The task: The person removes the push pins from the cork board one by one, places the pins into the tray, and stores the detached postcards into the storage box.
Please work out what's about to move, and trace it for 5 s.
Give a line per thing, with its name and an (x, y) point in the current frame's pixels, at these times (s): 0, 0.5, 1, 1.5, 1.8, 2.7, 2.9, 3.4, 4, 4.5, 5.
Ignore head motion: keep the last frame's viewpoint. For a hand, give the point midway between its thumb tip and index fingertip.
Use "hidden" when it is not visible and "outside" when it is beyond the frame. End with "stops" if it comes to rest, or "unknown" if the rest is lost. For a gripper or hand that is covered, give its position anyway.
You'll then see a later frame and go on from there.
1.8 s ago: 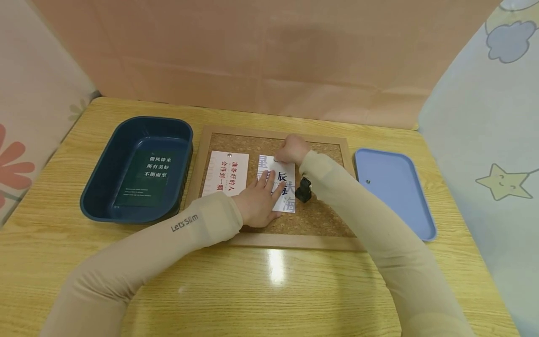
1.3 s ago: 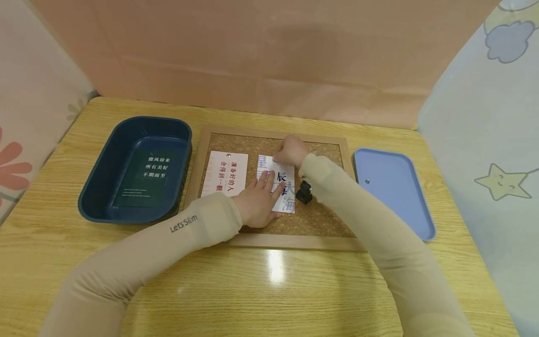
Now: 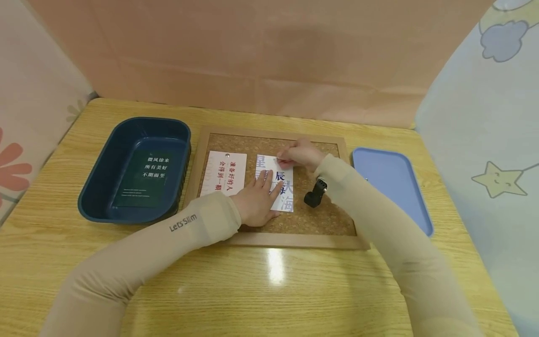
metal push pin: (278, 158) (287, 158) (298, 156) (308, 158) (315, 157) (337, 157) (342, 159) (359, 166) (372, 173) (372, 179) (371, 180)
right hand: (282, 156) (292, 155) (303, 155) (313, 155) (321, 156) (343, 154) (348, 156) (363, 165) (378, 171) (380, 178) (379, 179)

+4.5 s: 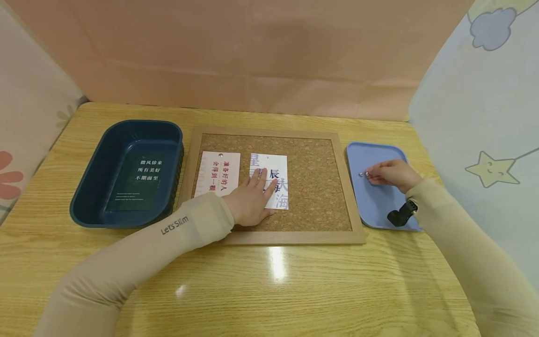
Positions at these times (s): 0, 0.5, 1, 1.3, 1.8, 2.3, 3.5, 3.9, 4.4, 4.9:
right hand: (374, 172) (373, 173) (374, 163) (364, 157) (342, 153) (323, 148) (293, 155) (291, 156) (290, 156) (287, 156)

